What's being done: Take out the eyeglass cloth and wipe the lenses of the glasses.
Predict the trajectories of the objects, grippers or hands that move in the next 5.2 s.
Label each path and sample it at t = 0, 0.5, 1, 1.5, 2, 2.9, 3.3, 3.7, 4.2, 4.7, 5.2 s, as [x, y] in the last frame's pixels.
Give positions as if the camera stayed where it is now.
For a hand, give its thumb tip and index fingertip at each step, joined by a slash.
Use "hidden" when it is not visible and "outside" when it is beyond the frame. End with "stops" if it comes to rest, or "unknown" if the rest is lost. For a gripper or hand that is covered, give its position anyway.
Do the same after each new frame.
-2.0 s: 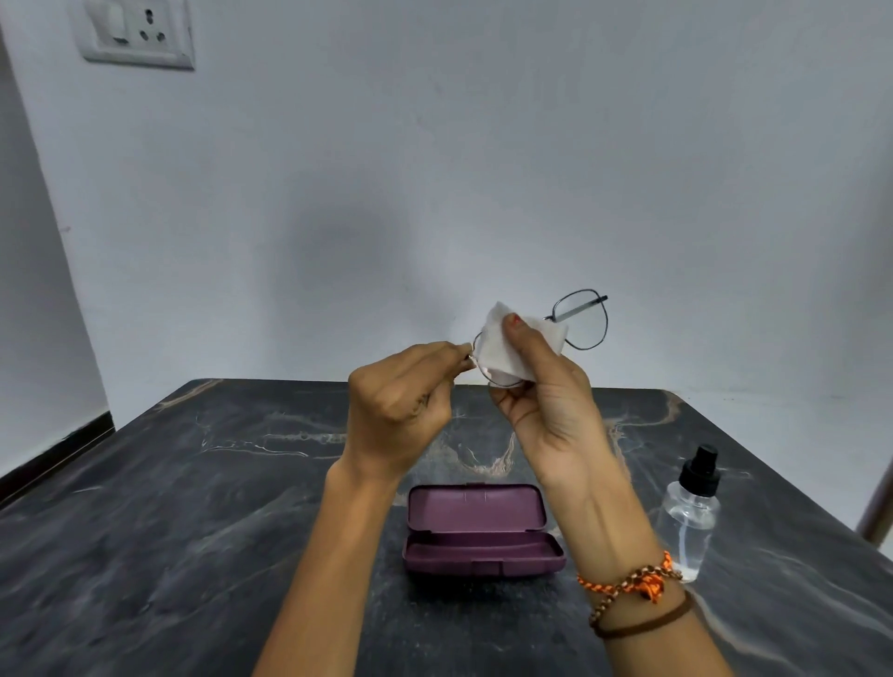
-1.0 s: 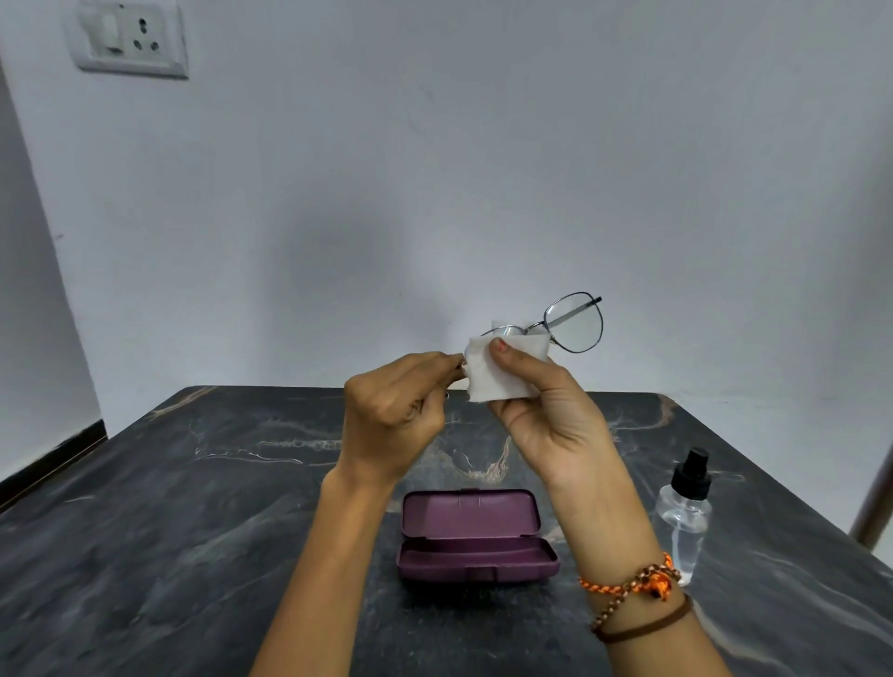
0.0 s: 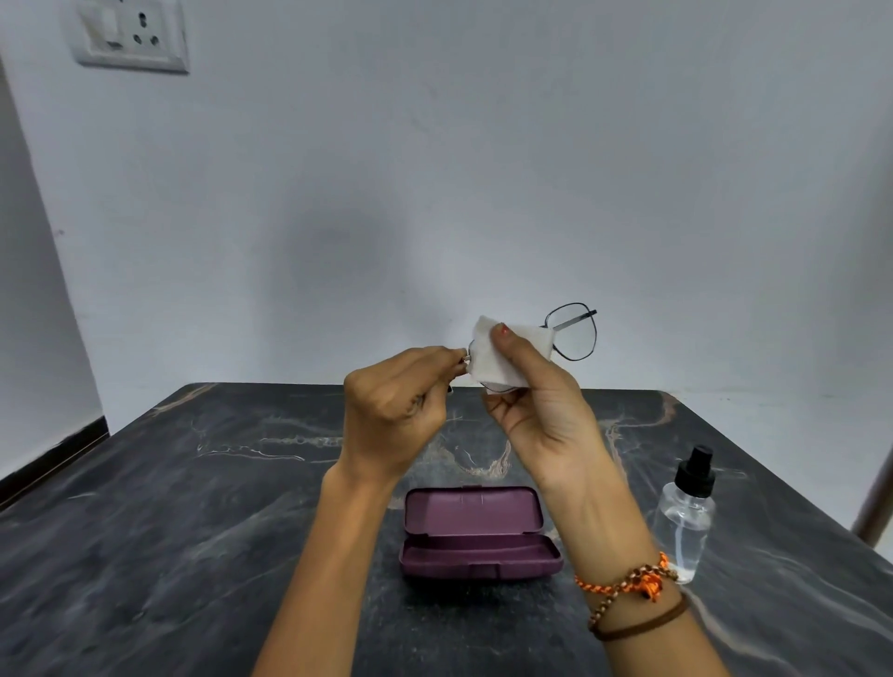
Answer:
thin metal-framed eyeglasses: [534, 341] [533, 332] [530, 324] [544, 343] [537, 337] [536, 334] [513, 331] [524, 334] [486, 329] [533, 363] [533, 366]
white cleaning cloth: [508, 353] [506, 366] [517, 353] [496, 352] [489, 370] [493, 358] [479, 378] [500, 394] [585, 453] [587, 505] [579, 528]
left hand: [450, 357]/[456, 357] [447, 351]/[447, 352] [444, 356]/[445, 351] [418, 356]/[443, 369] [425, 358]/[446, 365] [437, 358]/[449, 358] [416, 353]/[427, 351] [432, 345]/[433, 344] [401, 335]/[399, 332] [447, 345]/[444, 341] [446, 345]/[444, 342]
right hand: [486, 331]/[491, 331] [477, 352]/[482, 362] [496, 326]/[504, 324] [474, 333]/[473, 326] [469, 365]/[464, 351] [480, 335]/[484, 337] [468, 364]/[460, 360] [490, 364]/[490, 367] [577, 437]/[580, 469] [578, 481]/[599, 462] [589, 505]/[603, 465]

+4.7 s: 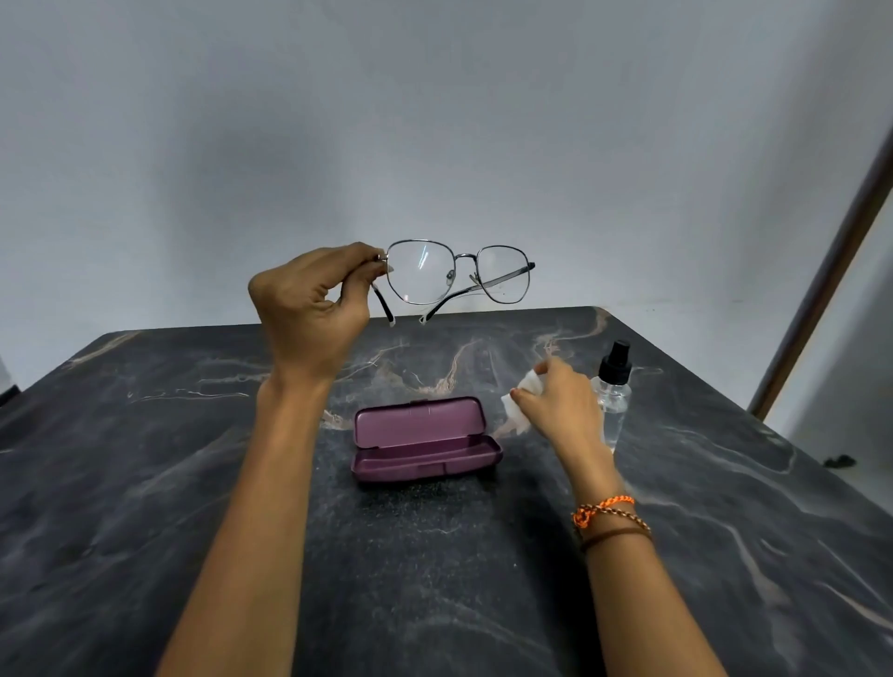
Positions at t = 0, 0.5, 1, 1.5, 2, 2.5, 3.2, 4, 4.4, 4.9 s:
thin metal-framed eyeglasses: [465, 268] [465, 271] [455, 260] [423, 234] [446, 241] [448, 261] [448, 255] [444, 259] [430, 256] [435, 241]
white cleaning cloth: [522, 401] [515, 422] [516, 417] [516, 417] [516, 417] [511, 425] [494, 328] [464, 296] [467, 332] [507, 259]
left hand: [376, 254]/[373, 251] [376, 255]/[373, 252] [359, 244]/[356, 242] [321, 233]/[314, 224] [349, 245]/[339, 236] [366, 256]/[357, 250] [356, 246]/[344, 238] [352, 244]/[339, 240] [330, 241]/[324, 234] [338, 241]/[328, 232]
right hand: [516, 386]/[535, 368] [527, 406]/[539, 370] [527, 345]/[510, 329] [514, 228]/[495, 221] [530, 225]/[507, 217] [527, 403]/[527, 397] [501, 321]/[497, 315] [477, 284]/[461, 265] [472, 298]/[467, 296] [509, 262]/[498, 241]

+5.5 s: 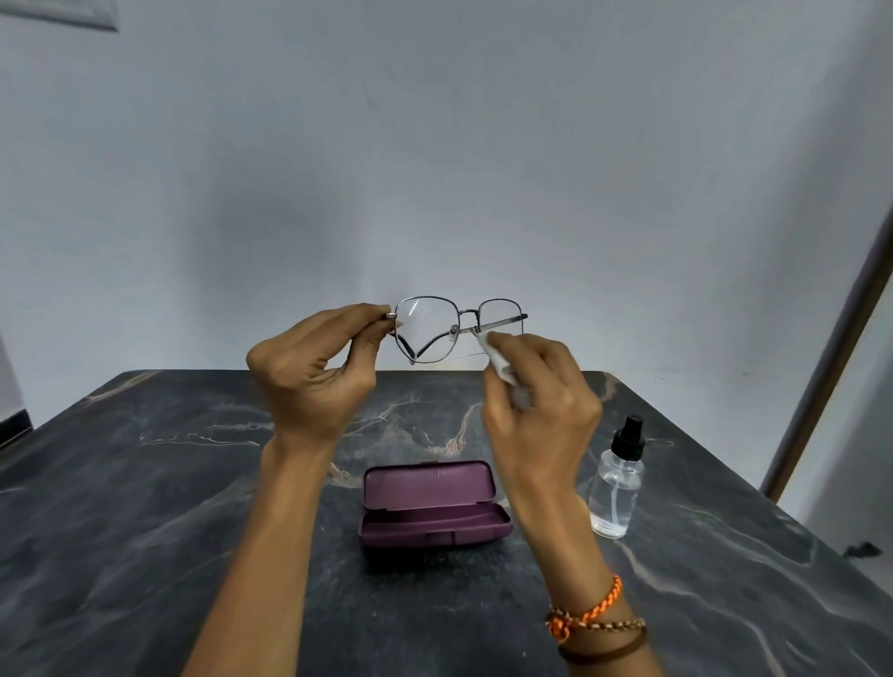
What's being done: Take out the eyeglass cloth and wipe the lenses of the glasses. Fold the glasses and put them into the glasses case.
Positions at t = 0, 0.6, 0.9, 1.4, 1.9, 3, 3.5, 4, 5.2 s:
thin metal-framed eyeglasses: [467, 321] [455, 311] [444, 301] [428, 305] [430, 306] [435, 302] [445, 294] [452, 449] [438, 481]
white cleaning cloth: [501, 363] [546, 396] [518, 458] [514, 485] [523, 507] stops
left hand: [383, 307]/[376, 303] [362, 297]/[347, 289] [348, 294]/[330, 279] [331, 290]/[320, 280] [331, 290]/[320, 278] [341, 290]/[333, 286] [369, 304]/[356, 282] [387, 457]/[383, 436] [368, 465]/[377, 466]
right hand: [492, 361]/[484, 335] [546, 397]/[539, 372] [534, 456]/[524, 460] [506, 490]/[512, 502] [515, 334]/[496, 327] [520, 281]/[515, 272] [518, 284]/[527, 271] [507, 431]/[513, 422] [496, 446]/[500, 448]

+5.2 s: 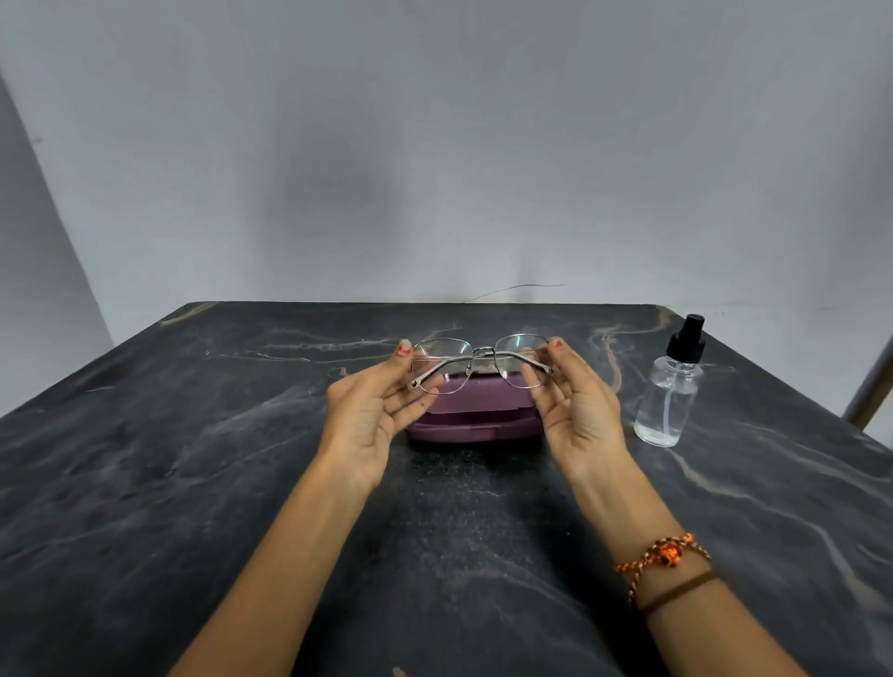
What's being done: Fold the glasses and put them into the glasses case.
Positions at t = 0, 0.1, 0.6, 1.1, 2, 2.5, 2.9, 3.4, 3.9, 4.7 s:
thin metal-framed eyeglasses: [483, 359] [470, 359] [362, 441] [358, 477] stops
white cleaning cloth: [568, 412] [568, 412] [568, 412] [568, 412] [568, 412] [559, 406] [558, 407] [542, 359] [491, 355] [489, 388]
left hand: [413, 349]/[422, 355] [401, 345]/[406, 354] [301, 430]/[313, 435] [289, 471]/[295, 468] [399, 363]/[401, 353] [458, 368]/[459, 365] [474, 376]/[472, 374] [503, 395]/[502, 357] [478, 373]/[480, 351] [437, 379]/[457, 365]
right hand: [542, 342]/[546, 342] [529, 349]/[534, 346] [432, 419]/[435, 417] [426, 472]/[429, 457] [583, 383]/[578, 372] [566, 407]/[584, 415] [573, 407]/[584, 414] [550, 349]/[549, 359] [502, 339]/[487, 354] [527, 370]/[540, 357]

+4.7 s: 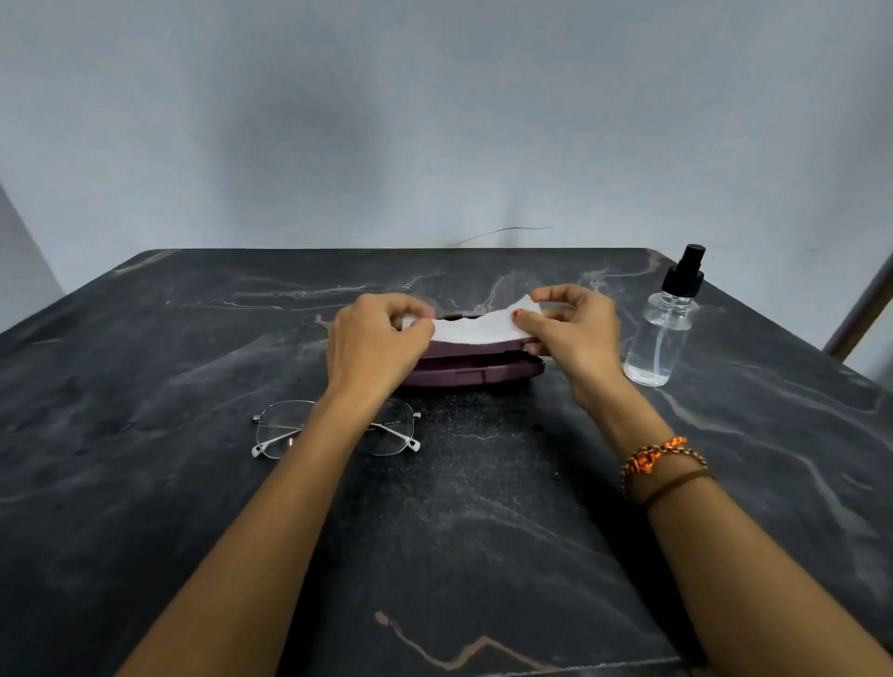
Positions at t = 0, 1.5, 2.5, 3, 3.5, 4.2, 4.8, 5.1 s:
thin metal-framed eyeglasses: [336, 426] [336, 426] [336, 426] [336, 426] [336, 426] [336, 426] [347, 411] [388, 372]
white cleaning cloth: [474, 329] [466, 375] stops
left hand: [418, 320]/[440, 304] [415, 366]/[420, 364] [414, 381]/[409, 368] [415, 361]/[397, 345] [424, 298]/[399, 285] [255, 369]/[258, 405] [280, 363]/[277, 382] [298, 354]/[300, 347]
right hand: [515, 311]/[528, 297] [508, 375]/[514, 344] [530, 366]/[529, 339] [524, 343]/[535, 316] [526, 306]/[520, 317] [428, 408]/[417, 388] [429, 394]/[428, 387] [473, 368]/[468, 365]

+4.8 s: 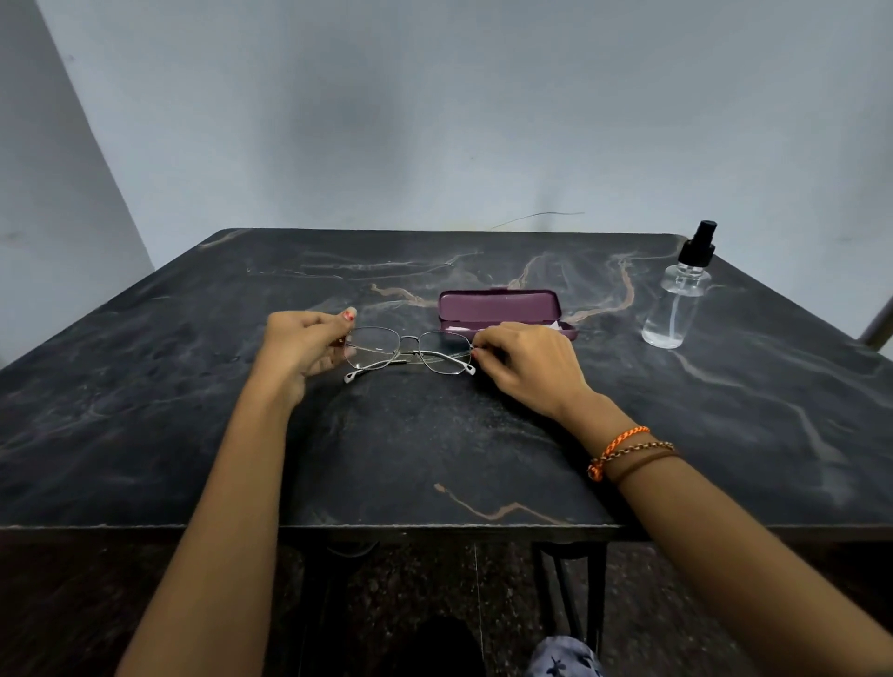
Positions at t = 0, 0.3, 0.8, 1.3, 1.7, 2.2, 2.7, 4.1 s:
thin metal-framed eyeglasses: [409, 349] [444, 317] [503, 246] [509, 276] [506, 294] [505, 316] [505, 328] [506, 330]
left hand: [354, 313]/[353, 326] [371, 304]/[379, 293] [434, 239]/[442, 226] [454, 281]/[450, 269] [454, 291]/[452, 284] [459, 311]/[455, 300] [461, 318]/[457, 308] [467, 348]/[450, 263]
right hand: [473, 341]/[472, 338] [510, 321]/[506, 319] [563, 260]/[561, 261] [568, 273]/[566, 273] [562, 297]/[561, 299] [558, 321]/[556, 318] [560, 317]/[554, 323] [539, 357]/[545, 284]

